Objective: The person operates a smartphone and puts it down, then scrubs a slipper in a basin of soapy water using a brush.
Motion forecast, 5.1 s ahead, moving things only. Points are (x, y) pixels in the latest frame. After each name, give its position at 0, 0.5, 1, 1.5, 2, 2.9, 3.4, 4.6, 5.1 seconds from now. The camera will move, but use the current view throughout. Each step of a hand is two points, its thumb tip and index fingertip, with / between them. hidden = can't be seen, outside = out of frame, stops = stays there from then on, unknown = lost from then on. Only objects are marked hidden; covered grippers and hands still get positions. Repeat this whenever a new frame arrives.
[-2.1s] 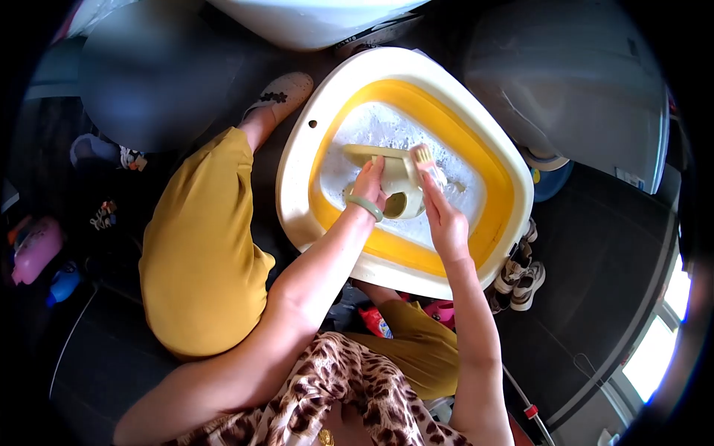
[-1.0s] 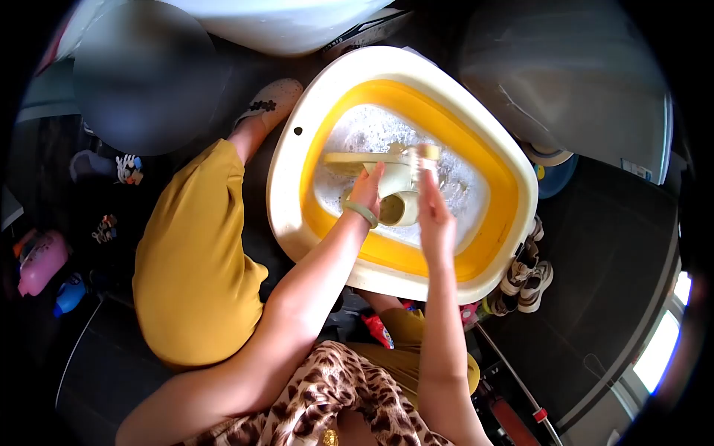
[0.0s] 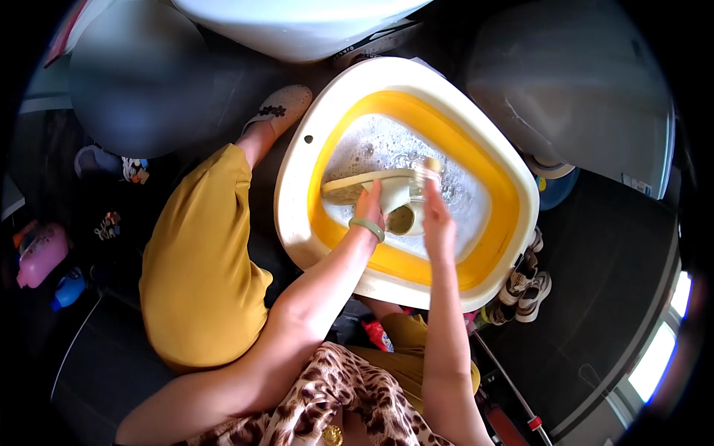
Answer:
pale green slide slipper: (379, 186) (380, 182) (378, 180) (366, 158) (384, 168) (385, 183) (387, 162) (372, 173) (380, 179)
pink scrubbing brush: (428, 176) (450, 189) (448, 192) (423, 178) (423, 192) (393, 192) (395, 191) (403, 198) (409, 189)
left hand: (366, 159)/(369, 160) (364, 155)/(368, 157) (358, 155)/(368, 157) (380, 163)/(370, 151) (378, 146)/(373, 153) (366, 148)/(369, 149) (367, 147)/(368, 151) (364, 164)/(362, 160) (366, 169)/(365, 164)
right hand: (415, 186)/(420, 169) (430, 193)/(435, 179) (432, 186)/(436, 177) (403, 176)/(406, 163) (408, 199)/(415, 184) (386, 205)/(387, 185) (387, 205)/(388, 185) (392, 199)/(402, 189) (401, 200)/(404, 184)

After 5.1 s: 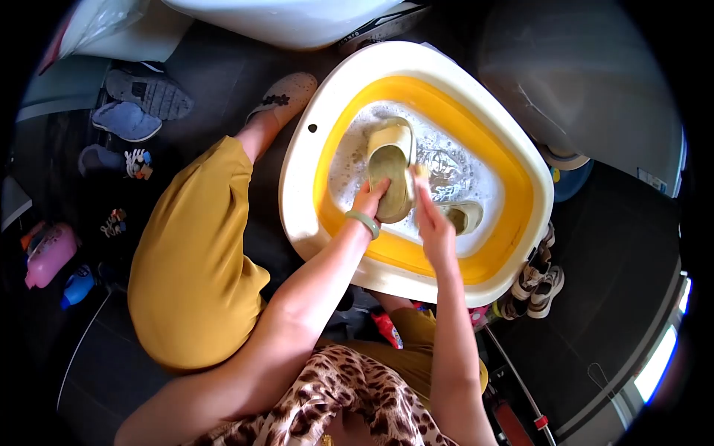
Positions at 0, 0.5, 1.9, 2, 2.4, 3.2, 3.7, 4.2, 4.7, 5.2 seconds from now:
pale green slide slipper: (389, 169) (394, 157) (393, 160) (394, 158) (396, 158) (400, 166) (391, 164) (396, 155) stops
pink scrubbing brush: (419, 180) (421, 201) (419, 154) (440, 157) (435, 175) (423, 216) (454, 197) (461, 216) (433, 201) (421, 191)
left hand: (375, 159)/(375, 154) (379, 147)/(387, 147) (379, 153)/(381, 148) (380, 152)/(380, 148) (382, 146)/(388, 148) (388, 157)/(405, 159) (385, 152)/(392, 152) (390, 140)/(404, 143) (393, 148)/(408, 152) (391, 154)/(398, 153)
right hand: (411, 192)/(414, 174) (409, 211)/(412, 193) (404, 167)/(412, 153) (421, 164)/(431, 150) (391, 190)/(392, 181) (403, 221)/(419, 202) (437, 187)/(446, 177) (430, 218)/(445, 203) (411, 207)/(425, 190) (416, 174)/(416, 165)

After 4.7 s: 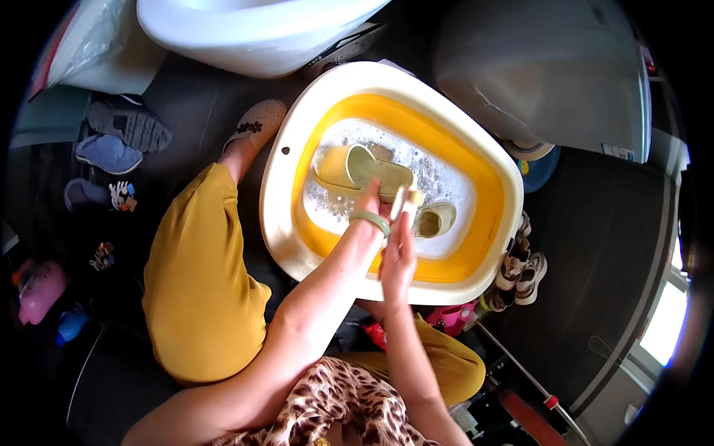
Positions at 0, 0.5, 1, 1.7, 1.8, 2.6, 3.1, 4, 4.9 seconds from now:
pale green slide slipper: (366, 172) (368, 171) (352, 180) (373, 190) (373, 187) (377, 176) (365, 181) (363, 174) (361, 169)
pink scrubbing brush: (407, 204) (395, 196) (384, 189) (409, 167) (424, 180) (431, 229) (415, 218) (376, 205) (376, 173)
left hand: (364, 160)/(379, 162) (363, 165)/(369, 165) (330, 168)/(335, 169) (350, 179)/(358, 183) (353, 177)/(364, 180) (381, 172)/(386, 171) (376, 181)/(377, 176) (338, 169)/(368, 167) (330, 163)/(358, 159)
right hand: (387, 213)/(399, 195) (388, 183)/(388, 174) (373, 201)/(375, 185) (399, 172)/(402, 158) (405, 185)/(411, 169) (404, 240)/(417, 223) (395, 224)/(402, 207) (367, 213)/(366, 196) (365, 177)/(365, 163)

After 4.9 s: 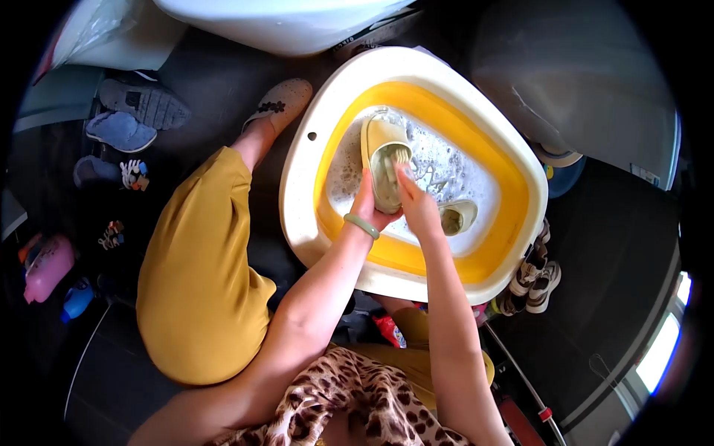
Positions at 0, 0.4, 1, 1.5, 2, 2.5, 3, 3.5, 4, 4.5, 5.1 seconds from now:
pink scrubbing brush: (400, 166) (395, 156) (398, 174) (397, 182) (397, 190) (397, 166) (402, 172) (397, 191) (410, 179) (385, 192) (397, 187)
right hand: (389, 170)/(391, 155) (382, 148)/(382, 134) (401, 174)/(398, 158) (396, 175)/(401, 162) (404, 194)/(400, 175) (386, 158)/(388, 146) (390, 166)/(391, 158) (396, 187)/(394, 175) (400, 185)/(405, 171) (383, 207)/(382, 188) (394, 196)/(395, 177)

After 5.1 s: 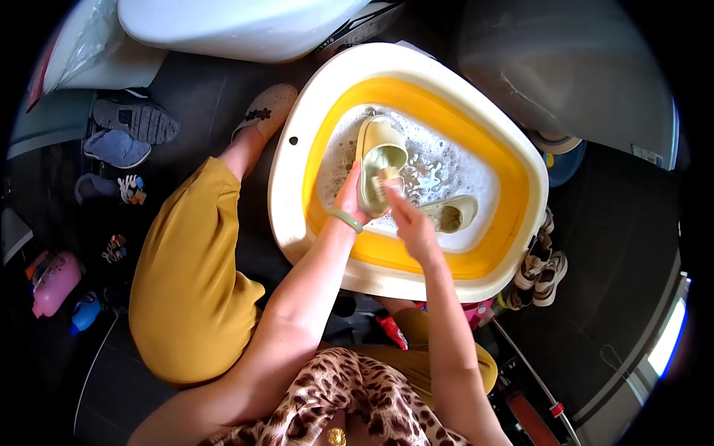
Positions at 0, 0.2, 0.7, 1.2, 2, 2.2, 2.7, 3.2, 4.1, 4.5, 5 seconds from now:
pale green slide slipper: (380, 163) (379, 163) (377, 159) (377, 156) (382, 160) (382, 158) (394, 155) (398, 152) (379, 159) (378, 158) (375, 169)
pink scrubbing brush: (388, 184) (405, 186) (418, 184) (374, 168) (436, 193) (422, 182) (421, 186) (434, 177) (454, 187) (413, 180) (395, 174)
left hand: (347, 143)/(372, 145) (345, 144)/(371, 144) (339, 141)/(371, 142) (339, 141)/(369, 140) (348, 140)/(376, 141) (347, 137)/(377, 137) (368, 129)/(392, 134) (369, 122)/(395, 127) (376, 142)/(374, 144) (363, 122)/(375, 121) (348, 131)/(363, 128)
right hand: (385, 193)/(386, 175) (393, 196)/(394, 180) (401, 183)/(406, 170) (368, 177)/(369, 161) (417, 196)/(421, 183) (398, 182)/(406, 166) (405, 210)/(412, 185) (419, 207)/(421, 186) (449, 190)/(447, 176) (406, 190)/(408, 173) (391, 182)/(391, 162)

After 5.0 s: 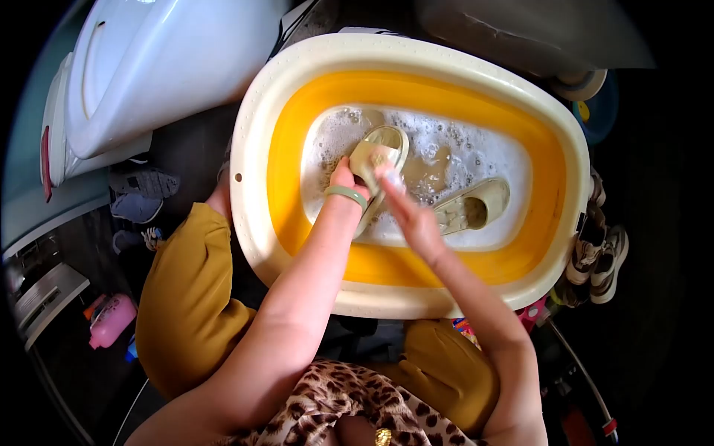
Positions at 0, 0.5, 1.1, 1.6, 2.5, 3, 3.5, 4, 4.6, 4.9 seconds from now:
pale green slide slipper: (376, 172) (368, 170) (365, 163) (357, 176) (371, 172) (370, 176) (372, 170) (370, 174) (363, 174) (365, 181)
pink scrubbing brush: (386, 174) (382, 187) (405, 175) (379, 155) (378, 180) (393, 159) (379, 178) (437, 158) (400, 144) (406, 146)
left hand: (335, 138)/(352, 130) (328, 136)/(342, 130) (339, 127)/(354, 119) (355, 140)/(362, 133) (343, 137)/(368, 132) (345, 143)/(369, 135) (342, 139)/(370, 132) (344, 137)/(366, 129) (348, 132)/(377, 130) (348, 132)/(382, 132)
right hand: (384, 185)/(378, 162) (385, 203)/(375, 182) (400, 196)/(402, 168) (380, 163)/(380, 140) (375, 189)/(370, 166) (384, 175)/(378, 154) (377, 184)/(370, 162) (424, 167)/(428, 145) (393, 160)/(390, 139) (399, 163)/(394, 141)

